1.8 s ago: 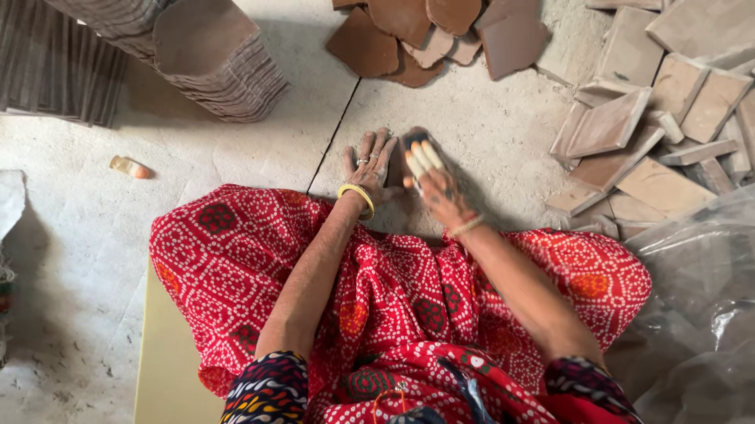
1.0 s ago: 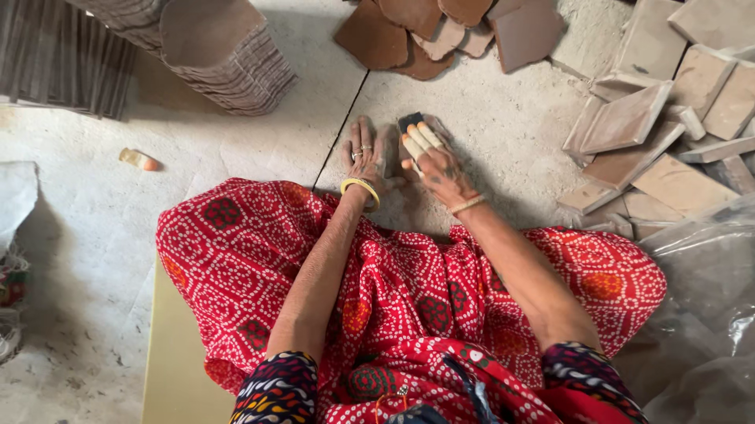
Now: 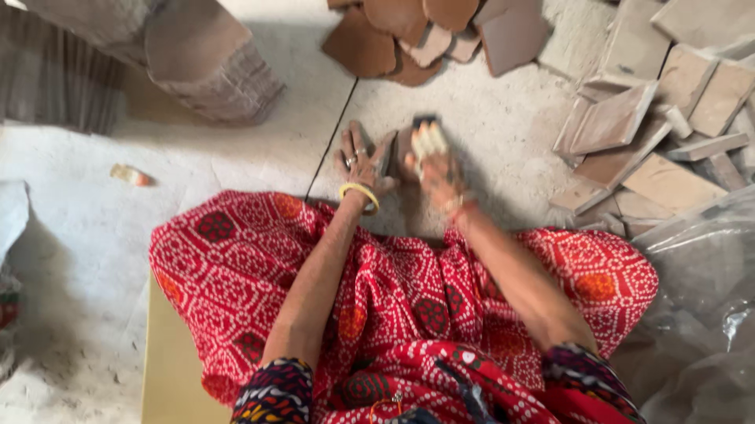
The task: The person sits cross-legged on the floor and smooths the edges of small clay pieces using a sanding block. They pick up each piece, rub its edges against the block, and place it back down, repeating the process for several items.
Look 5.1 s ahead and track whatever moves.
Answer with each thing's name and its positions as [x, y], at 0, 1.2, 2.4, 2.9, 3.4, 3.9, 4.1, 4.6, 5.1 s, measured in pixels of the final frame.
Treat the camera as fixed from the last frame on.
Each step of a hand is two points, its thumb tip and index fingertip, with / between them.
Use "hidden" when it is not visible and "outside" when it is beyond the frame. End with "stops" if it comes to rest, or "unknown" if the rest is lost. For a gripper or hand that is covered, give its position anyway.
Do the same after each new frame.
small black sanding block: [425, 126] [434, 131] [415, 111] [422, 115] [440, 114] [422, 117] [409, 128] [403, 102] [399, 108]
arch-shaped dusty clay tile: [408, 153] [416, 139] [419, 122] [418, 119] [425, 115] [418, 113] [414, 133] [411, 124] [421, 120]
left hand: [392, 185]/[389, 131] [406, 175]/[399, 126] [399, 163]/[388, 113] [396, 157]/[384, 108] [409, 156]/[393, 95] [400, 156]/[391, 75] [384, 164]/[373, 102] [385, 154]/[365, 96] [386, 158]/[368, 99]
right hand: [417, 159]/[415, 142] [425, 164]/[426, 149] [422, 140]/[417, 132] [419, 137]/[417, 112] [435, 159]/[430, 132] [425, 156]/[417, 132] [400, 159]/[404, 134] [391, 143]/[388, 120] [403, 141]/[396, 129]

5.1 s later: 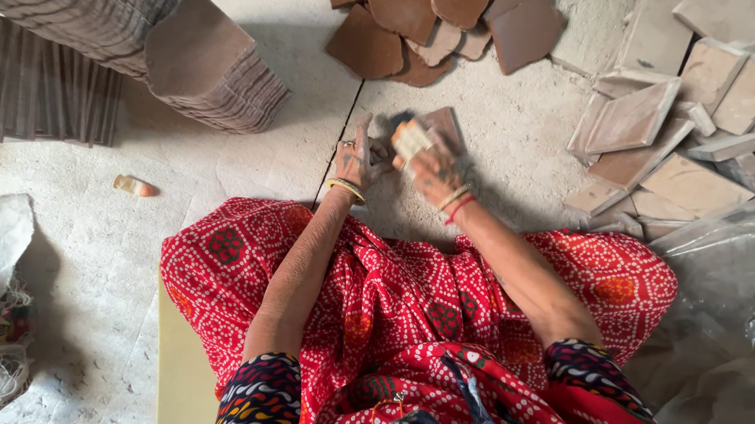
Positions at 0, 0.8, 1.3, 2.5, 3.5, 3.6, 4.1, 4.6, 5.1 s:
small black sanding block: [402, 124] [415, 128] [446, 126] [420, 150] [446, 138] [427, 146] [435, 125] [407, 144] [415, 133]
arch-shaped dusty clay tile: [423, 134] [430, 137] [431, 150] [425, 156] [432, 154] [432, 152] [421, 159] [418, 153] [415, 158]
left hand: [390, 171]/[372, 115] [416, 183]/[398, 108] [419, 186]/[407, 113] [408, 192]/[384, 143] [413, 187]/[430, 106] [413, 187]/[414, 114] [415, 192]/[390, 130] [401, 182]/[369, 124] [386, 200]/[370, 150]
right hand: [406, 155]/[399, 144] [413, 156]/[412, 135] [435, 161]/[437, 137] [420, 171]/[412, 152] [436, 175]/[434, 154] [431, 177]/[433, 155] [431, 162]/[425, 148] [405, 172]/[402, 150] [415, 159]/[406, 139]

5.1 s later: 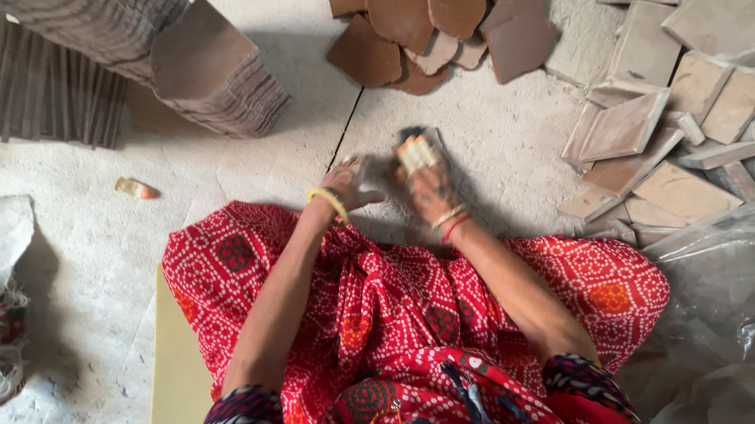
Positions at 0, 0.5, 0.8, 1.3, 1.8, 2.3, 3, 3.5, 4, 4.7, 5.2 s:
small black sanding block: [413, 138] [422, 129] [421, 138] [435, 143] [400, 154] [401, 163] [433, 152] [443, 153] [413, 166] [380, 172] [361, 186]
arch-shaped dusty clay tile: [416, 157] [416, 157] [416, 157] [416, 157] [416, 157] [416, 157] [419, 169] [425, 177] [400, 186] [390, 169] [369, 174]
left hand: [384, 202]/[370, 154] [361, 175]/[363, 161] [356, 185]/[365, 168] [365, 195]/[364, 174] [354, 194]/[352, 170] [364, 168]/[366, 149] [426, 147]/[410, 140] [415, 140]/[443, 166] [370, 146]/[428, 151] [347, 147]/[382, 131] [330, 138]/[380, 122]
right hand: [413, 163]/[404, 144] [408, 170]/[413, 168] [411, 177]/[409, 165] [430, 186]/[428, 178] [401, 185]/[397, 168] [409, 195]/[404, 173] [424, 187]/[424, 164] [429, 180]/[436, 153] [411, 199]/[418, 174] [386, 217]/[380, 190] [368, 238]/[362, 207]

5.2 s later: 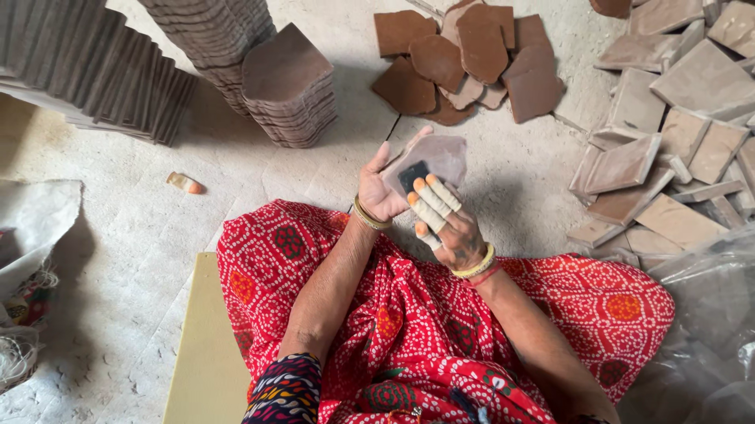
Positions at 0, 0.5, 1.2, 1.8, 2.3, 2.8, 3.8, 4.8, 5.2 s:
small black sanding block: [415, 178] [417, 142] [396, 143] [403, 122] [417, 130] [395, 152] [387, 151] [390, 152] [419, 123]
arch-shaped dusty clay tile: [425, 166] [402, 170] [406, 159] [399, 155] [400, 145] [395, 133] [404, 130] [385, 115] [393, 121]
left hand: [386, 142]/[428, 132] [368, 144]/[411, 123] [356, 144]/[402, 121] [354, 134]/[394, 107] [356, 121]/[402, 106] [353, 119]/[396, 93] [363, 122]/[405, 119] [327, 127]/[395, 88] [336, 124]/[397, 94]
right hand: [417, 221]/[413, 196] [407, 190]/[411, 165] [398, 181]/[399, 158] [397, 175]/[400, 147] [411, 176]/[412, 148] [397, 183]/[397, 157] [393, 186]/[390, 161] [394, 185]/[394, 161] [416, 171]/[416, 146]

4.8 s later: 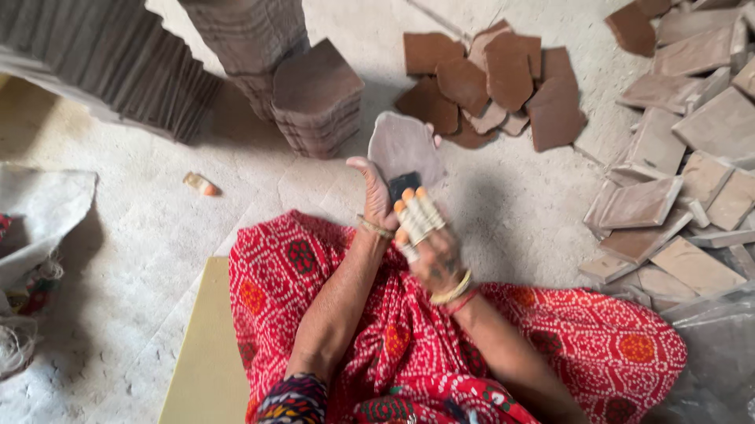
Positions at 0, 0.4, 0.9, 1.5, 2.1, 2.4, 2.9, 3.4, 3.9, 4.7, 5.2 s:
small black sanding block: [406, 187] [437, 163] [432, 183] [461, 156] [441, 130] [431, 146] [421, 160] [461, 190] [442, 173] [495, 220] [508, 225]
arch-shaped dusty clay tile: [406, 153] [412, 159] [423, 165] [433, 175] [439, 184] [433, 173] [432, 164] [423, 158] [419, 163] [432, 190] [447, 199]
left hand: [347, 158]/[416, 125] [357, 156]/[417, 130] [379, 150]/[437, 141] [388, 151]/[442, 150] [390, 152]/[446, 152] [383, 150]/[445, 146] [376, 153]/[433, 136] [362, 145]/[430, 123] [367, 157]/[413, 124] [434, 189]/[410, 172] [408, 170]/[424, 173]
right hand: [407, 220]/[409, 196] [430, 209]/[432, 184] [437, 211]/[437, 190] [444, 214]/[444, 198] [427, 195]/[431, 171] [425, 212]/[420, 188] [420, 213]/[422, 194] [462, 232]/[466, 205] [429, 225]/[426, 204] [489, 248]/[495, 223] [501, 243]/[507, 224]

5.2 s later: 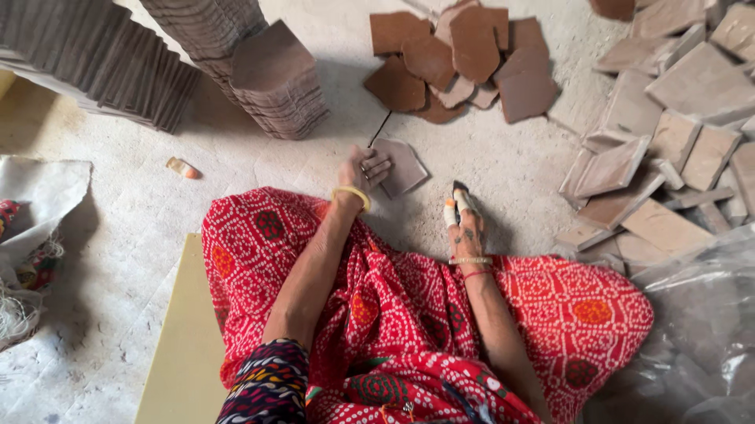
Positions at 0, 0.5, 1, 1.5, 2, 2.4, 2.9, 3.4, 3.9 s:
small black sanding block: [460, 191] [466, 186] [471, 189] [470, 192] [434, 180] [441, 178] [428, 189] [420, 186] [451, 183]
arch-shaped dusty clay tile: [398, 167] [401, 160] [404, 163] [417, 178] [421, 202] [419, 199] [419, 209] [416, 212] [420, 202]
left hand: [355, 140]/[376, 144] [437, 191]/[430, 153] [408, 206]/[439, 170] [425, 190]/[418, 172] [425, 212]/[435, 193] [429, 208]/[428, 190] [426, 212]/[425, 208] [431, 215]/[428, 202] [428, 216]/[432, 201]
right hand: [453, 208]/[460, 190] [459, 194]/[464, 187] [466, 200]/[472, 192] [474, 203]/[478, 192] [436, 212]/[440, 188] [441, 216]/[444, 190] [422, 222]/[427, 202] [423, 219]/[429, 197] [451, 221]/[452, 197]

